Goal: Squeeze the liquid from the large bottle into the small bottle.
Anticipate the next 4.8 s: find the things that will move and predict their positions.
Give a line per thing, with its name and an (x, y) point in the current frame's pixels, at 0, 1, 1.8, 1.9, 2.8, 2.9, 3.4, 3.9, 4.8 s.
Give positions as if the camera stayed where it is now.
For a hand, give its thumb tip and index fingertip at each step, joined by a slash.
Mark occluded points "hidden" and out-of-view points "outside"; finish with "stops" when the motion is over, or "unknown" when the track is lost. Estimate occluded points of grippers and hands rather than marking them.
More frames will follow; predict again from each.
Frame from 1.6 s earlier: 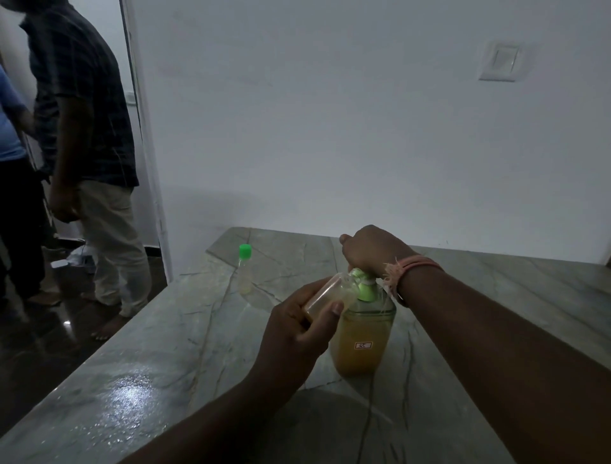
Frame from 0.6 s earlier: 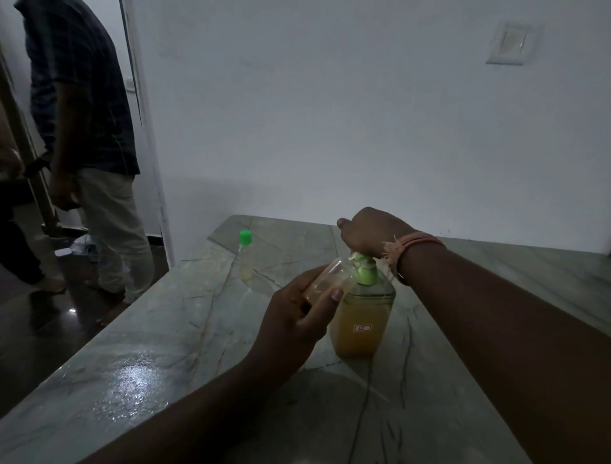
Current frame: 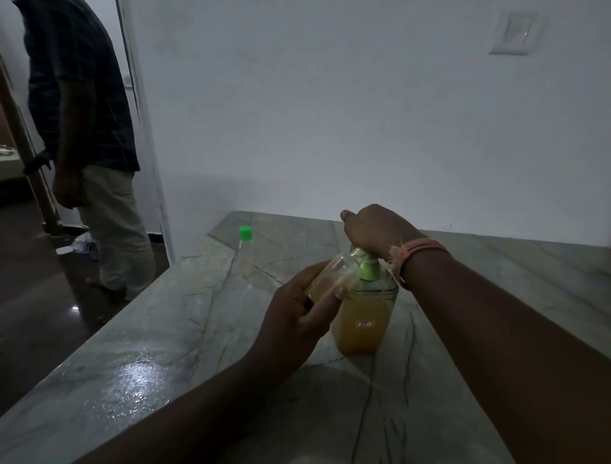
right hand: (352, 215)/(347, 229) (341, 223)/(352, 241) (338, 200)/(351, 226) (338, 204)/(352, 228) (342, 202)/(356, 229) (341, 208)/(356, 231) (340, 205)/(358, 231) (339, 212)/(353, 236) (340, 214)/(353, 234)

